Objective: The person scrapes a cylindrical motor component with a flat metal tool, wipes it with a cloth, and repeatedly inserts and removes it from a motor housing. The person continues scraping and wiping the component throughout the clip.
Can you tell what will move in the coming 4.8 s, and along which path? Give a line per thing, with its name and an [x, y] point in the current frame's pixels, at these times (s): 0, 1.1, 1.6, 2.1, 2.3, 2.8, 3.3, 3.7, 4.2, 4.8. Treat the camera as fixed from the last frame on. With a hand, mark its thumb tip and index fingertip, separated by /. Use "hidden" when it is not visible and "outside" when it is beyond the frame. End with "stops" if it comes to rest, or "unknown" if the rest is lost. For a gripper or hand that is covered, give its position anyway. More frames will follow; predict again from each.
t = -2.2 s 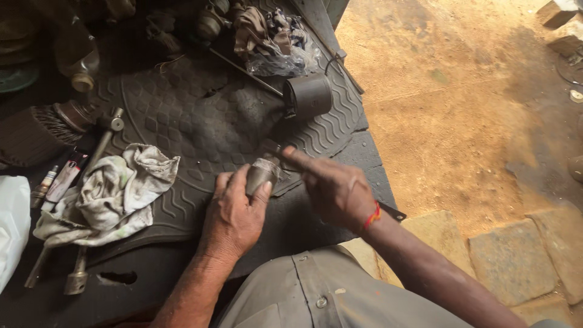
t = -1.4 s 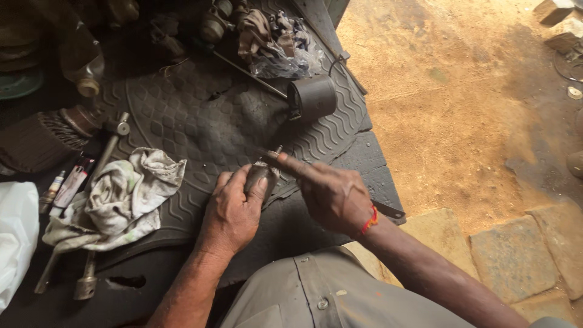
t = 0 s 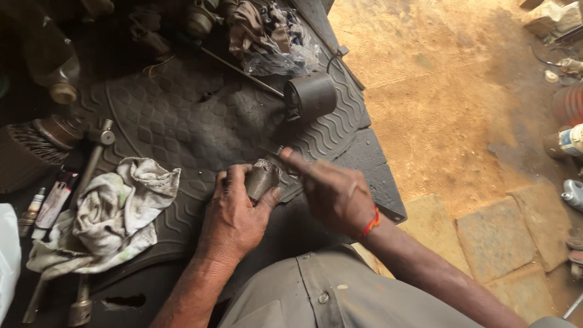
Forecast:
flat metal hacksaw blade: [335, 187] [336, 187] [341, 199] [332, 193] [331, 168] [324, 170] [325, 184] [330, 189] [321, 178] [331, 184]
left hand: [280, 192]/[253, 169] [267, 184]/[244, 164] [265, 184]/[242, 167] [262, 177]/[245, 164] [264, 177]/[249, 161] [261, 171]/[245, 156] stops
right hand: [308, 178]/[288, 151] [296, 174]/[285, 150] [298, 192]/[280, 166] [291, 186]/[271, 160] [292, 162]/[275, 135] [282, 162]/[264, 137] [285, 168]/[268, 141] stops

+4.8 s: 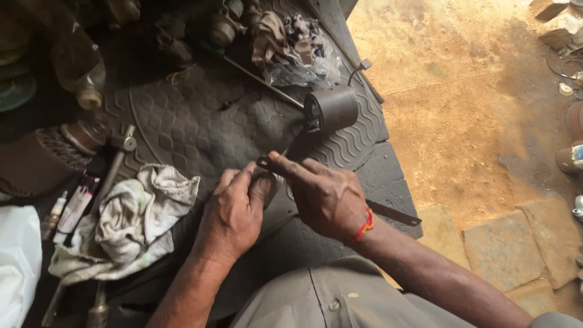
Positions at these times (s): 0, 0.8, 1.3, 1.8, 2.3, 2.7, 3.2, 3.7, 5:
flat metal hacksaw blade: [339, 192] [345, 185] [340, 187] [355, 181] [351, 189] [347, 192] [330, 190] [335, 191] [332, 183]
left hand: [264, 178]/[251, 162] [266, 178]/[251, 162] [267, 178]/[252, 163] [283, 201]/[252, 167] [286, 197]/[259, 168] [286, 195]/[260, 171] [280, 191]/[251, 165] [280, 190]/[254, 166] [279, 186]/[260, 159]
right hand: [294, 175]/[276, 147] [295, 175]/[271, 147] [296, 175]/[277, 146] [309, 164]/[298, 136] [302, 172]/[286, 149] [300, 179]/[284, 155] [289, 182]/[273, 156] [293, 179]/[275, 154] [287, 176]/[269, 149]

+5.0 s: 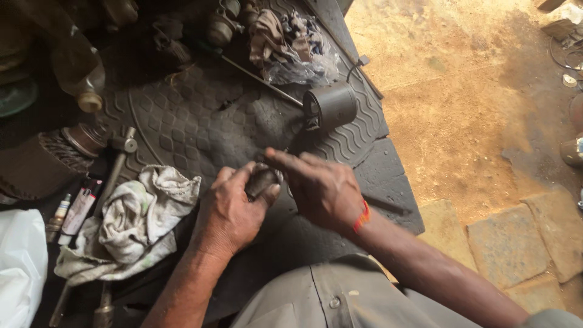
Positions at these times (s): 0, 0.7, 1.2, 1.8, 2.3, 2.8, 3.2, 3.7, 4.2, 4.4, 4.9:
flat metal hacksaw blade: [333, 183] [335, 184] [345, 174] [337, 184] [338, 181] [336, 195] [325, 187] [331, 201] [330, 183] [344, 184] [341, 178]
left hand: [280, 188]/[261, 161] [276, 189]/[252, 162] [277, 191]/[248, 159] [268, 182]/[248, 163] [267, 179]/[254, 166] [266, 182]/[254, 168] [263, 177]/[255, 165] [259, 176]/[252, 164] [266, 180]/[251, 165] [263, 183]/[250, 170] [274, 199]/[249, 173]
right hand: [288, 177]/[270, 150] [287, 169]/[271, 143] [296, 164]/[279, 139] [293, 174]/[274, 150] [294, 181]/[274, 150] [289, 178]/[267, 150] [285, 180]/[263, 154] [286, 183]/[262, 157] [292, 177]/[270, 153] [301, 166]/[284, 140] [298, 170]/[282, 143]

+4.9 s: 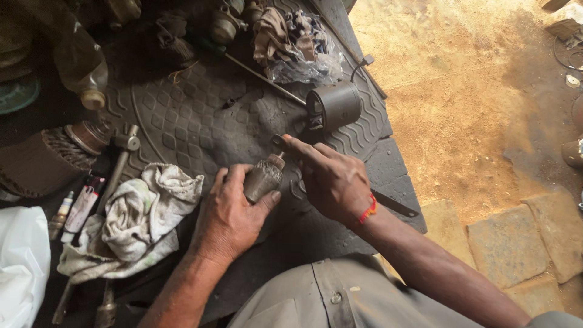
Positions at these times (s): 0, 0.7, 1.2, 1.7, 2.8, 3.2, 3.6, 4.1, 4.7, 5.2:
cylindrical metal motor armature: [261, 182] [259, 185] [258, 187] hidden [301, 215] [304, 179] [320, 164] [300, 178] [263, 192] [161, 151]
flat metal hacksaw blade: [344, 177] [295, 140] stops
stained white cloth: [133, 222] [133, 222] [227, 147] [329, 196] [351, 208] [345, 208] [352, 193] [332, 187] [304, 203] [295, 244]
left hand: [276, 197]/[251, 171] [270, 199]/[249, 165] [273, 212]/[246, 184] [300, 234]/[290, 209] [312, 210]/[323, 184] [315, 184]/[337, 164] [308, 185]/[274, 136] [297, 159]/[278, 135] [258, 176]/[245, 161] [123, 128]/[137, 131]
right hand: [301, 168]/[285, 140] [156, 206]/[128, 172] [293, 144]/[276, 100] [310, 252]/[301, 213] [340, 214]/[345, 178] [346, 186]/[316, 158] [346, 182]/[338, 152] [331, 158]/[312, 148] [321, 212]/[303, 164] [310, 255]/[269, 212]

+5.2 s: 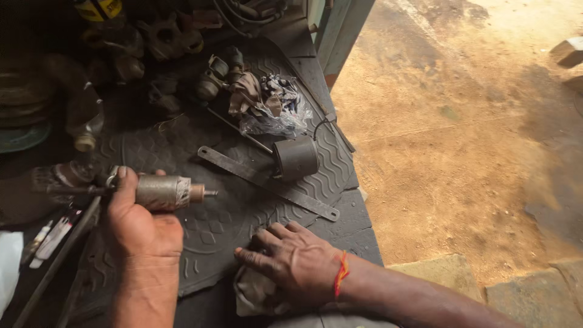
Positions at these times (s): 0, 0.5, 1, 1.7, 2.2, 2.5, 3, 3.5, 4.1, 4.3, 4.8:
cylindrical metal motor armature: [153, 190] [213, 167] [208, 171] [258, 169] [261, 168] [286, 180] [290, 182] [283, 183] [304, 186] [307, 182] [301, 187]
flat metal hacksaw blade: [268, 183] [268, 183] [213, 202] [204, 215] stops
stained white cloth: [261, 284] [279, 281] stops
dark cylindrical motor housing: [295, 158] [295, 158] [295, 158] [295, 158] [298, 160] [323, 180] [326, 185] [324, 189] [324, 187] [318, 183] [313, 187]
left hand: [122, 171]/[135, 173] [186, 148]/[197, 148] [179, 154]/[191, 155] [239, 151]/[229, 147] [241, 151]/[238, 152] [272, 160]/[270, 169] [282, 201]/[274, 213] [273, 204]/[279, 165] [300, 203]/[304, 171] [293, 201]/[292, 170] [284, 194]/[288, 180]
right hand: [276, 296]/[241, 251] [306, 203]/[316, 189] [255, 244]/[255, 228] [318, 180]/[328, 134] [304, 183]/[291, 129] [317, 207]/[320, 156] [325, 216]/[330, 162] [327, 220]/[325, 163] [356, 197]/[375, 154] [361, 196]/[365, 171] [347, 201]/[347, 181]

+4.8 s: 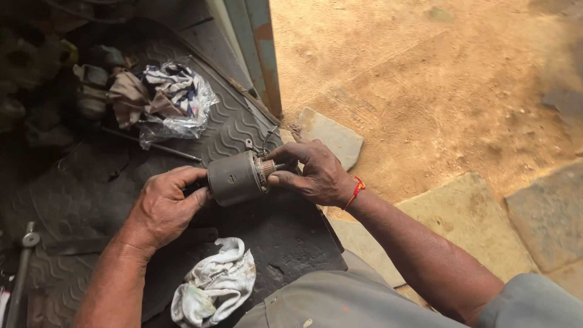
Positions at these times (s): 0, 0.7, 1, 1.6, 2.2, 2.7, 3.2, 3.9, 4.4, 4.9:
dark cylindrical motor housing: [235, 178] [233, 182] [234, 184] [233, 184] [239, 185] [236, 181] [233, 182] [228, 185] stops
left hand: [211, 192]/[214, 176] [209, 200]/[201, 179] [216, 226]/[200, 163] [232, 221]/[211, 155] [239, 222]/[218, 158] [238, 218]/[216, 155] [237, 219]/[212, 158] [231, 222]/[207, 157] stops
right hand: [271, 181]/[270, 160] [273, 186]/[268, 163] [276, 188]/[270, 166] [274, 187]/[264, 162] [273, 187]/[281, 171] [272, 184]/[278, 167] [266, 178]/[283, 172] [259, 186]/[269, 167] stops

